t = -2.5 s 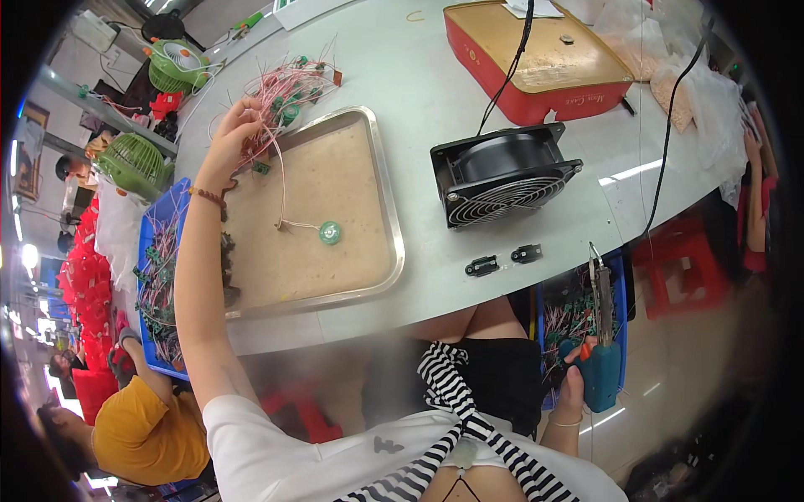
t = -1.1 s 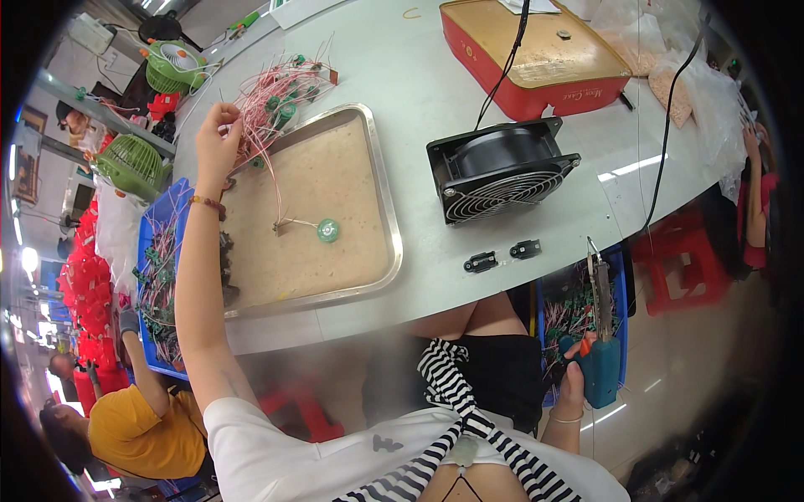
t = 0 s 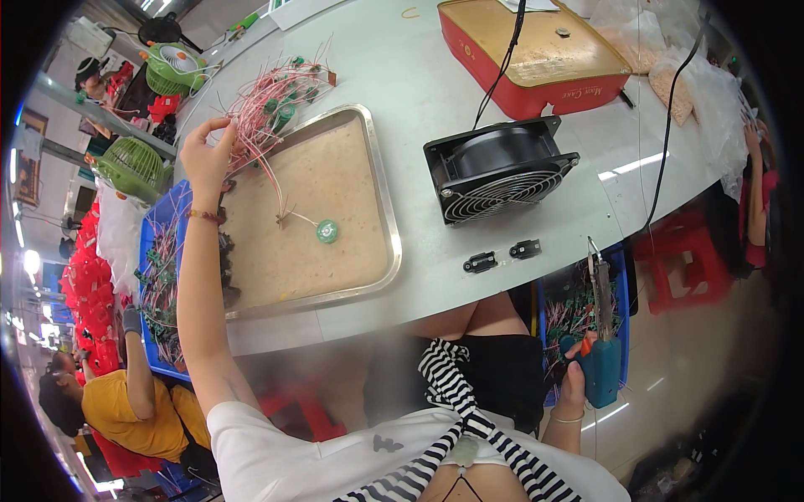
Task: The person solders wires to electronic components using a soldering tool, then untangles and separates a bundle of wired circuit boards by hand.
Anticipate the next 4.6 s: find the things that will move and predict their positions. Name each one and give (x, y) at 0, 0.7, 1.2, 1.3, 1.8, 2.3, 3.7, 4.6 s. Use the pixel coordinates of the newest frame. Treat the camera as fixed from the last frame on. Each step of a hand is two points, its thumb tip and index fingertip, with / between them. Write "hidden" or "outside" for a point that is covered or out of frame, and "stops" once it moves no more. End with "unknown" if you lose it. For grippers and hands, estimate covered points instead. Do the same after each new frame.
wired circuit board with green speaker: (281, 218) (281, 231) stops
left hand: (230, 125)/(225, 126) (240, 141)/(237, 134) (257, 134)/(253, 129) (257, 130)/(255, 126) (250, 129)/(254, 127) (246, 120)/(252, 122) (239, 142)/(245, 129) (235, 129)/(238, 120)

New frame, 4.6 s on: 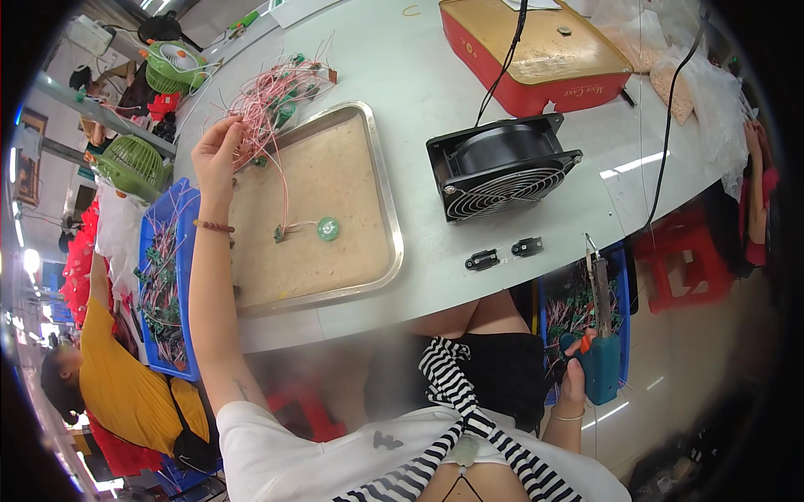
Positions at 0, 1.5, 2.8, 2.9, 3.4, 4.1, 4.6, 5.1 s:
left hand: (235, 126)/(238, 117) (240, 127)/(242, 113) (242, 132)/(242, 125) (241, 134)/(240, 127) (236, 137)/(234, 131) (231, 125)/(227, 122) (235, 131)/(233, 135) (242, 134)/(240, 138)

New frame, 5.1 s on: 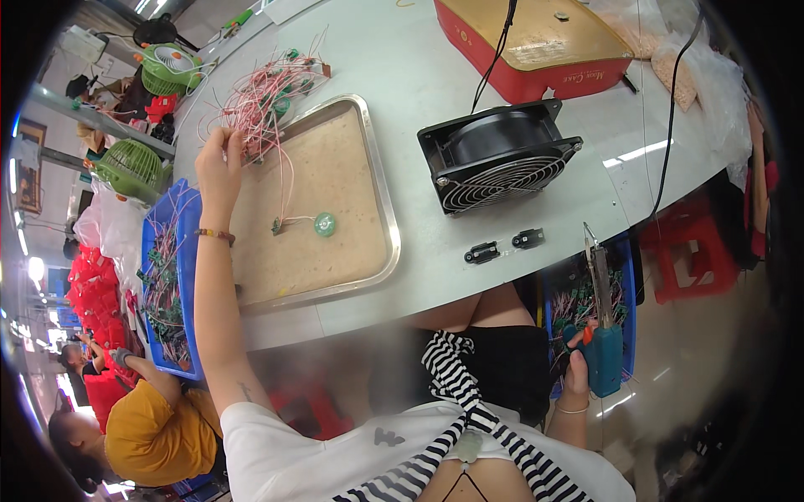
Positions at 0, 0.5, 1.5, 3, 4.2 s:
teal soldering gun: (607, 339) (605, 339) (604, 339) (615, 337) (588, 339)
wired circuit board with green speaker: (278, 226) (277, 226) (276, 227) (265, 243) (319, 227)
left hand: (237, 133)/(235, 137) (239, 135)/(241, 139) (252, 130)/(261, 139) (267, 250)/(263, 238) (316, 231)/(322, 218)

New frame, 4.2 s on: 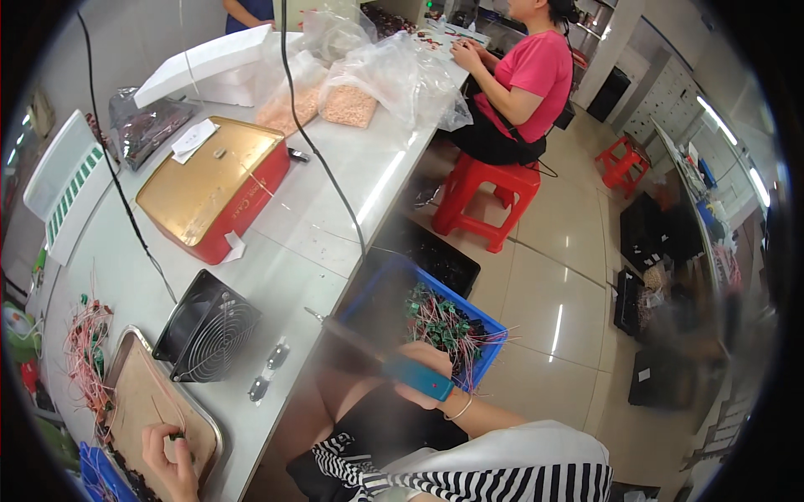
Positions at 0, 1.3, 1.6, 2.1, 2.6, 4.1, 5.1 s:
teal soldering gun: (404, 369) (282, 272) (269, 268) (307, 355) stops
wired circuit board with green speaker: (176, 434) (190, 432) (191, 431) (196, 426) stops
left hand: (175, 439)/(172, 427) (202, 423)/(199, 420) (204, 426)/(200, 421) unknown
right hand: (396, 385)/(393, 362) (324, 269)/(326, 235) (333, 261)/(306, 215) (422, 424)/(401, 409) unknown

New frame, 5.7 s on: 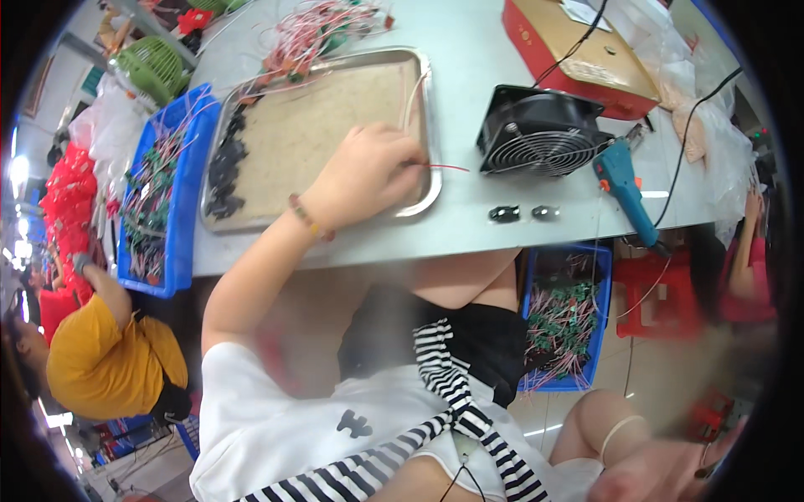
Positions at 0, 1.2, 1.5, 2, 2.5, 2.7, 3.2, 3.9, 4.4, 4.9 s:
teal soldering gun: (617, 173) (619, 179) (663, 230) (628, 339) (609, 347) (604, 337) (580, 334) (563, 344) (552, 342) (545, 339)
wired circuit board with green speaker: (404, 166) (473, 208) (475, 206) (472, 207) (472, 209) (468, 208) (471, 207) (407, 183) stops
left hand: (412, 170)/(413, 164) (482, 223)/(482, 217) (484, 218)/(484, 211) (488, 219)/(488, 209) (501, 215)/(491, 210) (493, 210)/(498, 207) stops
right hand: (611, 487)/(653, 498) (637, 218)/(641, 178) (648, 272)/(664, 228) (599, 363)/(649, 307) (578, 359)/(616, 324) (570, 345)/(604, 325) (547, 352)/(577, 326) (525, 364)/(553, 341) (519, 358)/(547, 339) (512, 355)/(543, 334)

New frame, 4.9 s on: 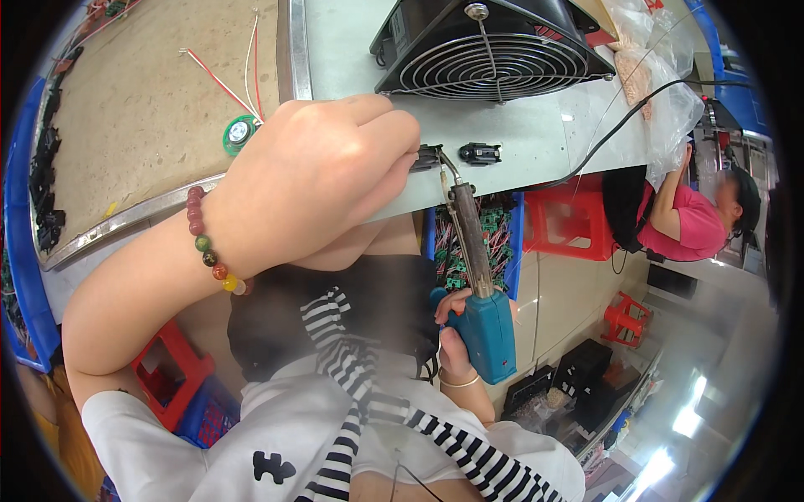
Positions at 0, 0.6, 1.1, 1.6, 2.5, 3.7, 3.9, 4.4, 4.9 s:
wired circuit board with green speaker: (245, 132) (246, 133) (246, 131) (245, 131) (244, 130) (357, 121) (370, 99) (367, 104) (372, 105)
right hand: (440, 333)/(472, 298) (429, 317)/(441, 296) (429, 312)/(440, 286) (430, 321)/(443, 288) (442, 339)/(463, 293) (442, 322)/(455, 289) (442, 324)/(455, 293) (431, 323)/(450, 302) (428, 318)/(447, 299)

